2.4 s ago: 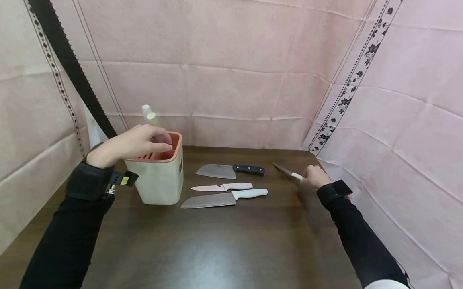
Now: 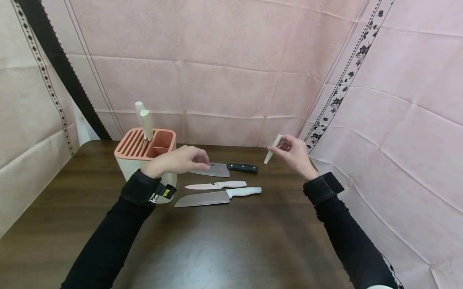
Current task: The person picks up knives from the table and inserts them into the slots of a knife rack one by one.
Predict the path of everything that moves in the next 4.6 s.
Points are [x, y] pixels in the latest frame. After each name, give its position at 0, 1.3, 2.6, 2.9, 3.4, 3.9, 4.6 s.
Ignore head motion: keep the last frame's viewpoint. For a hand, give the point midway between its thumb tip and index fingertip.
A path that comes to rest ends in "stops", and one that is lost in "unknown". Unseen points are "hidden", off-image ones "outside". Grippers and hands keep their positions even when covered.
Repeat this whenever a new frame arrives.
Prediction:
small knife with cream handle: [266, 162] [248, 165] [231, 163] [219, 157] [187, 132] [161, 118] [124, 106]
left hand: [206, 167] [220, 170] [234, 160] [223, 147] [188, 119] [160, 103] [123, 91]
right hand: [271, 146] [252, 145] [240, 144] [243, 148] [244, 153] [241, 157] [239, 161]

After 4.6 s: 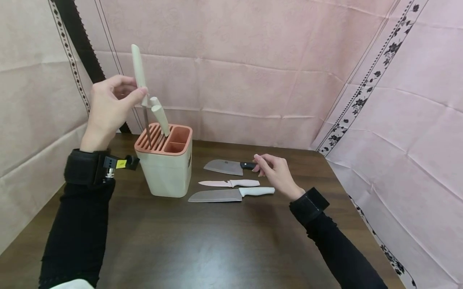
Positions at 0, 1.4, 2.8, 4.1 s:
small knife with cream handle: [144, 103] [156, 128] [156, 131] [157, 132]
large santoku knife with pale blue-white handle: [237, 193] [237, 193] [243, 194] [277, 169]
left hand: [143, 88] [153, 118] [151, 133] [196, 154]
right hand: [253, 160] [256, 169] [271, 194] [295, 138]

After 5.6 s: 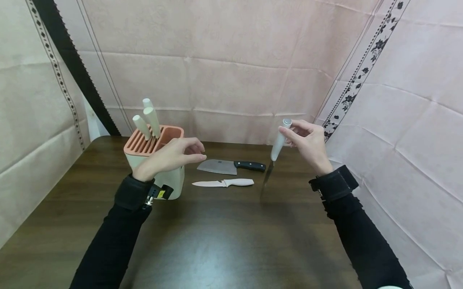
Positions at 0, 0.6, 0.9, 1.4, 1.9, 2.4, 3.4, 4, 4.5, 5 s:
large santoku knife with pale blue-white handle: [272, 163] [268, 163] [268, 165] [266, 167] [265, 170] [259, 170] [246, 170] [241, 172] [238, 172] [235, 171]
left hand: [202, 156] [203, 156] [203, 156] [203, 155] [207, 156] [213, 157] [220, 159] [226, 161] [234, 159] [236, 158]
right hand: [280, 127] [276, 127] [276, 127] [274, 129] [271, 132] [264, 132] [251, 132] [246, 131] [242, 131] [238, 132]

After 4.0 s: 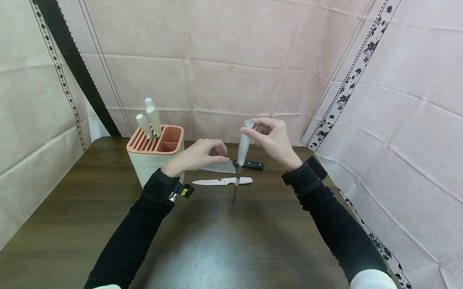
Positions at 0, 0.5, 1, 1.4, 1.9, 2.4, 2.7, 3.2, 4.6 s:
large santoku knife with pale blue-white handle: [239, 168] [237, 168] [233, 167] [233, 166] [221, 159] [202, 144] [190, 131] [169, 111] [127, 85]
left hand: [225, 159] [233, 156] [235, 155] [235, 155] [223, 145] [203, 126] [190, 112] [169, 90] [125, 62]
right hand: [244, 128] [240, 129] [236, 129] [236, 129] [244, 130] [252, 135] [253, 134] [253, 135] [250, 141]

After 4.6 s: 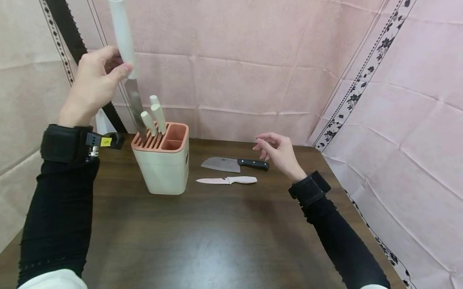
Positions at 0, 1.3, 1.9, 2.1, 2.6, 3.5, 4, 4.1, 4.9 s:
large santoku knife with pale blue-white handle: [132, 83] [148, 111] stops
small pink paring knife: [227, 180] [227, 180] [227, 180] [227, 180] [227, 180] [226, 181] [226, 183] [227, 182] [256, 169]
left hand: [130, 59] [149, 100] [145, 108] [146, 111] [147, 115] [147, 119] [145, 119] [145, 119] [141, 138]
right hand: [256, 141] [256, 146] [256, 147] [256, 149] [255, 154] [245, 180] [245, 184] [246, 184] [275, 166]

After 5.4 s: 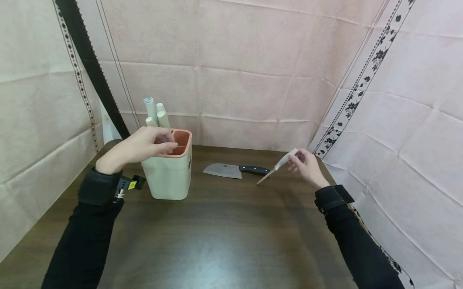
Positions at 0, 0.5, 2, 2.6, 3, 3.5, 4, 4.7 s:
small pink paring knife: [276, 168] [279, 169] [257, 168] [250, 170] [247, 170] [244, 171] [241, 171] [237, 171]
left hand: [172, 147] [199, 147] [222, 155] [225, 158] [225, 159] [227, 160] [229, 162] [231, 162]
right hand: [288, 155] [284, 148] [261, 148] [254, 149] [249, 149] [246, 150] [244, 149] [240, 149]

